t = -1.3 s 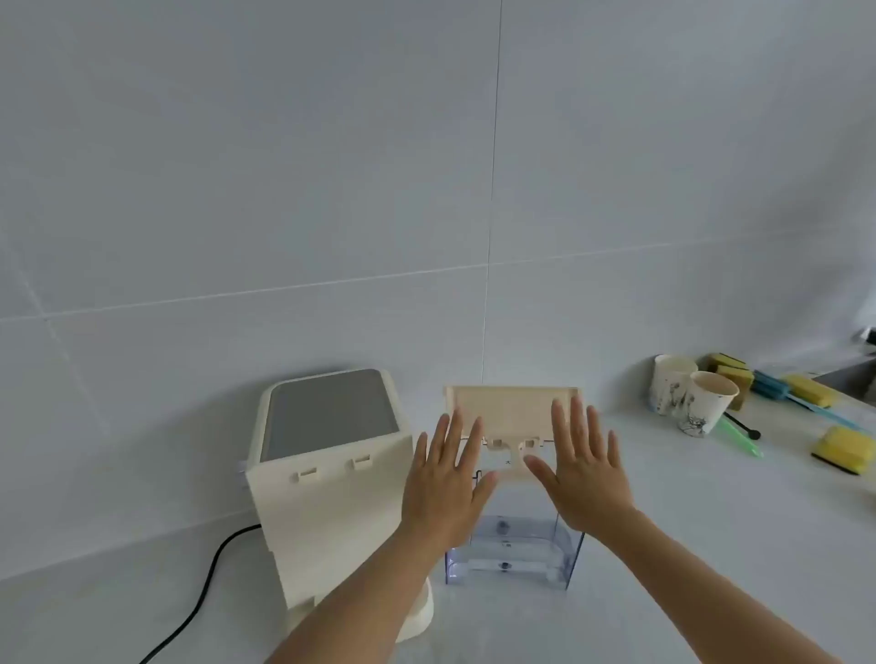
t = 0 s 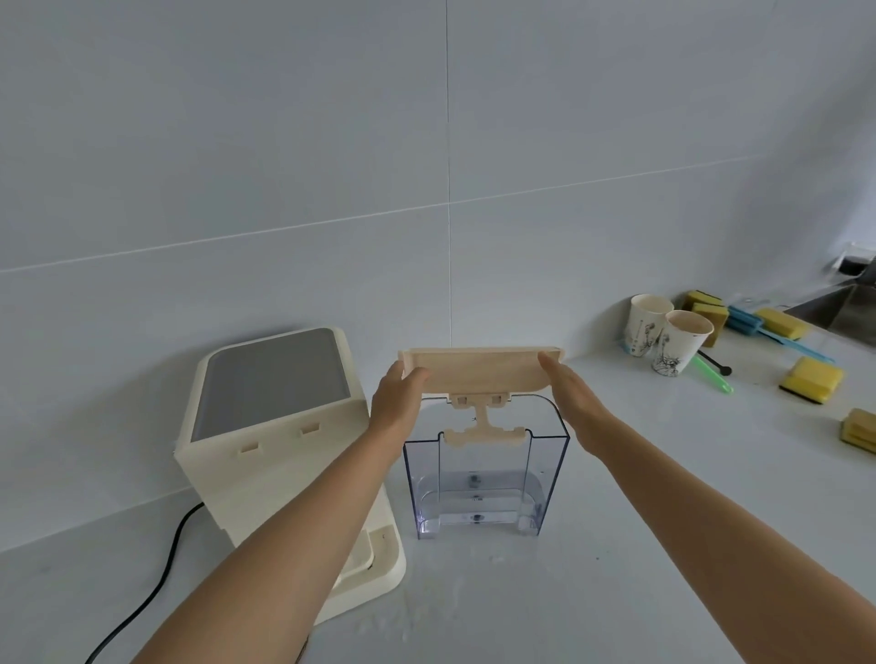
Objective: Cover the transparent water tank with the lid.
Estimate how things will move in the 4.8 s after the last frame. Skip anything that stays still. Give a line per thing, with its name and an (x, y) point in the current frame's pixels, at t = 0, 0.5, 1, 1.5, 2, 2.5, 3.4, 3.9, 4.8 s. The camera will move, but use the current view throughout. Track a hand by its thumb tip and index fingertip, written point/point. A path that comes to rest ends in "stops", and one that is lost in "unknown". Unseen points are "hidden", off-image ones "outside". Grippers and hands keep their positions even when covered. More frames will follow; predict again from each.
beige tank lid: (482, 371) (483, 405) (482, 416) (483, 416) (480, 416) (476, 426) (466, 444) (471, 436) (476, 432)
transparent water tank: (483, 472) (483, 472) (483, 472) (482, 480) (483, 483) (476, 490) (470, 524) (474, 548) (480, 504)
left hand: (425, 366)/(419, 367) (398, 400)/(423, 413) (404, 429)/(417, 455) (434, 419)/(414, 455) (433, 418)/(418, 445) (426, 398)/(415, 415) (471, 416)/(446, 395) (519, 471)/(448, 417) (473, 484)/(447, 453)
right hand: (540, 351)/(533, 363) (562, 390)/(552, 387) (561, 413)/(550, 400) (524, 392)/(530, 403) (524, 405)/(522, 405) (513, 442)/(534, 452) (478, 399)/(489, 378) (431, 397)/(417, 395) (492, 407)/(503, 387)

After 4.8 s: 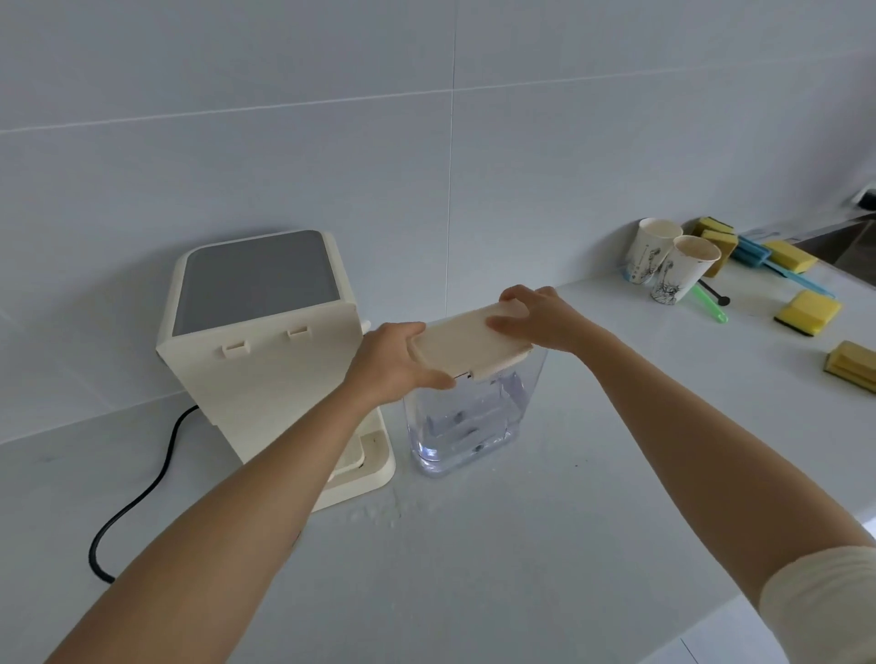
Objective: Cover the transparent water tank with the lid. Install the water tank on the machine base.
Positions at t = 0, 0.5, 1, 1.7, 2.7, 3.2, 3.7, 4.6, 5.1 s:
beige tank lid: (469, 341) (478, 341) (486, 340) (486, 342) (293, 293) (248, 295) (254, 305) (277, 339) (281, 344)
transparent water tank: (469, 411) (477, 408) (480, 406) (479, 409) (315, 394) (269, 395) (271, 399) (288, 423) (294, 427)
left hand: (464, 389)/(439, 359) (441, 367)/(422, 312) (457, 404)/(421, 344) (455, 408)/(424, 358) (278, 410)/(264, 356) (230, 411)/(214, 358) (233, 418)/(223, 368) (249, 440)/(232, 385) (252, 446)/(238, 391)
right hand: (487, 317)/(499, 300) (506, 334)/(522, 305) (525, 404)/(523, 343) (516, 422)/(519, 362) (368, 391)/(347, 335) (318, 395)/(304, 326) (322, 399)/(303, 343) (327, 420)/(321, 355) (330, 425)/(327, 362)

